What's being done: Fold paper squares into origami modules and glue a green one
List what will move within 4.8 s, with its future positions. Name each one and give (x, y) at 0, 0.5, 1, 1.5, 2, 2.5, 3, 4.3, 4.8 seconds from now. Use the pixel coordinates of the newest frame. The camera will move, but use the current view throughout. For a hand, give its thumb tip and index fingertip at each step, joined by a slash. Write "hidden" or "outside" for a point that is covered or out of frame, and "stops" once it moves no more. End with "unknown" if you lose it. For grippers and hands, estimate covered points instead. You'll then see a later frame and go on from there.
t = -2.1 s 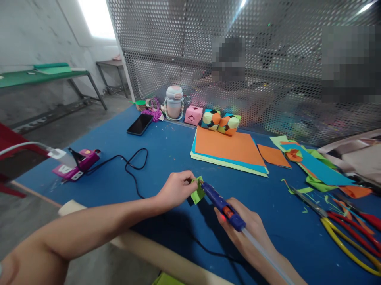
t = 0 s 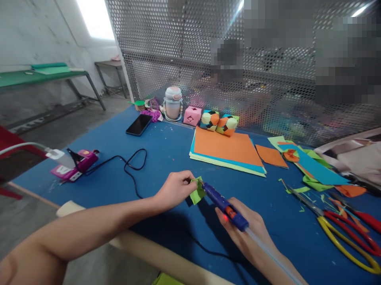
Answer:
blue hot glue gun: (227, 207) (232, 185) (225, 186) stops
small green origami module: (198, 192) (199, 188) (203, 199) (207, 217) (206, 213) (207, 215) (206, 218) (208, 216) (208, 208)
left hand: (194, 183)/(193, 189) (194, 181)/(193, 186) (199, 189)/(197, 194) (206, 205)/(205, 213) (209, 202)/(208, 204) (209, 202)/(207, 206) (210, 207)/(206, 207) (203, 202)/(203, 208) (205, 199)/(202, 204)
right hand: (220, 209)/(226, 218) (224, 189)/(224, 190) (236, 202)/(247, 211) (215, 208)/(213, 210) (213, 206)/(210, 207) (215, 209)/(208, 213) (218, 212)/(210, 213) (216, 207)/(212, 213) (214, 207)/(214, 215)

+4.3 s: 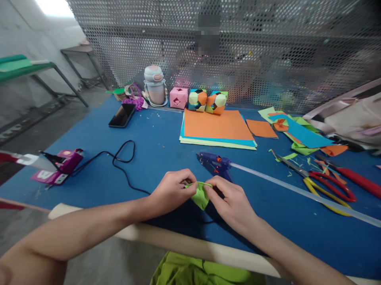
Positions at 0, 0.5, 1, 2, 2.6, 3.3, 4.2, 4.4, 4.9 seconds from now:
small green origami module: (200, 196) (200, 188) (198, 194) (182, 164) (181, 166) (203, 197) (199, 194) (202, 197) (267, 171)
left hand: (195, 184)/(195, 189) (196, 180)/(194, 186) (198, 188)/(196, 192) (178, 156)/(186, 156) (185, 164)/(185, 162) (198, 200)/(206, 189) (189, 194)/(199, 196) (191, 192)/(204, 185) (197, 207)/(210, 203)
right hand: (207, 186)/(204, 192) (205, 187)/(206, 193) (206, 189)/(205, 198) (212, 192)/(205, 194) (210, 196)/(204, 202) (210, 196)/(204, 195) (205, 195)/(203, 195) (210, 197)/(212, 199) (275, 171)/(277, 174)

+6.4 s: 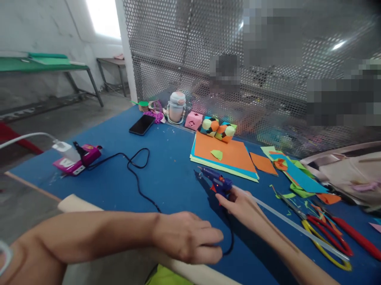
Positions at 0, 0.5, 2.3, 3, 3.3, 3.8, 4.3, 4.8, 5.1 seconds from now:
blue hot glue gun: (217, 181) (176, 147) (176, 151) stops
creased green paper square: hidden hidden (281, 155) (246, 206) (249, 205) (249, 200) (237, 201) (251, 218) (253, 214)
folded orange paper piece: (281, 165) (281, 165) (287, 153) (250, 204) (249, 203) (252, 210) (269, 201) stops
left hand: (213, 258)/(212, 253) (205, 270)/(209, 264) unknown
right hand: (216, 193)/(218, 195) (173, 153)/(176, 158) (279, 154)/(278, 151) (258, 199)/(249, 200) (257, 197)/(248, 196) (255, 209)/(252, 205) (277, 197)/(273, 195) (259, 211)/(253, 211) (266, 209)/(259, 212)

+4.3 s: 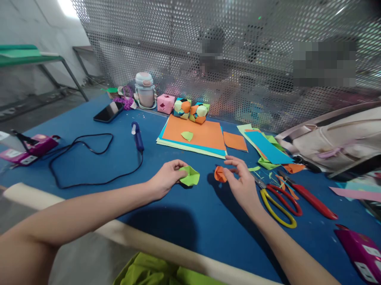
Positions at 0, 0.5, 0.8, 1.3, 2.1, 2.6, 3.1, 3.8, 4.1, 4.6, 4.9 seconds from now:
creased green paper square: (190, 177) (196, 190) (200, 186) (198, 181) (200, 181) (197, 181) (195, 183) (196, 181) (195, 191) (195, 185) (193, 187)
left hand: (189, 174)/(189, 169) (195, 190)/(205, 180) (192, 193)/(201, 191) (196, 187)/(200, 180) (192, 182)/(200, 173) (195, 172)/(189, 178) (194, 185)/(194, 174) (198, 171)/(195, 178) (199, 180)/(200, 183) (192, 173)/(191, 177) (192, 187)/(197, 180)
right hand: (224, 169)/(223, 168) (203, 183)/(200, 184) (208, 180)/(204, 184) (203, 183)/(200, 180) (209, 176)/(209, 180) (204, 182)/(204, 175) (205, 185)/(199, 180) (206, 188)/(194, 178) (199, 192)/(193, 191) (199, 202)/(195, 203) (200, 197)/(195, 194)

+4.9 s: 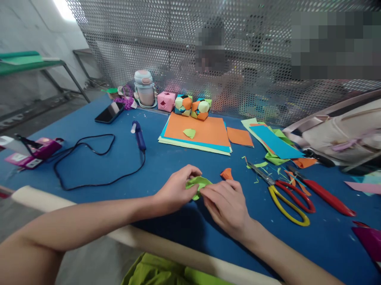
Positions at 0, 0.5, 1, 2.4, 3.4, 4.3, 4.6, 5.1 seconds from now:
creased green paper square: (198, 186) (197, 183) (199, 190) (205, 184) (203, 184) (208, 174) (208, 186) (211, 179)
left hand: (196, 186)/(201, 178) (198, 173)/(197, 172) (203, 182)/(201, 174) (200, 190)/(202, 181) (195, 174)/(196, 176) (202, 169)/(203, 173) (201, 169)/(192, 170) (204, 176)/(198, 176)
right hand: (205, 196)/(200, 193) (206, 202)/(199, 199) (210, 186)/(202, 183) (218, 178)/(217, 185) (216, 180)/(215, 183) (215, 173)/(219, 169) (208, 183)/(209, 182) (217, 172)/(210, 173)

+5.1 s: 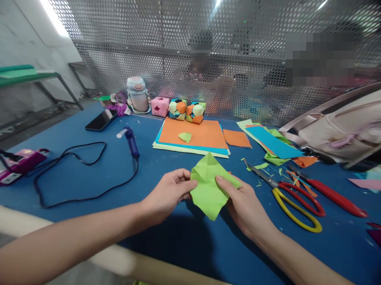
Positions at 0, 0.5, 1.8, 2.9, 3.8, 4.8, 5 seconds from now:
creased green paper square: (210, 185) (208, 187) (207, 185) (204, 188) (183, 174) stops
folded orange paper piece: (227, 175) (227, 175) (227, 175) (227, 175) (224, 182) (199, 198) (201, 200)
left hand: (202, 182)/(195, 183) (201, 189)/(195, 186) (196, 179)/(191, 164) (183, 191)/(197, 182) (189, 194)/(199, 188) (201, 184)/(195, 188) (202, 187)/(199, 189)
right hand: (216, 177)/(209, 179) (215, 182)/(211, 181) (221, 177)/(219, 182) (238, 168)/(233, 164) (221, 175)/(218, 177) (205, 199)/(205, 197) (211, 203)/(200, 196)

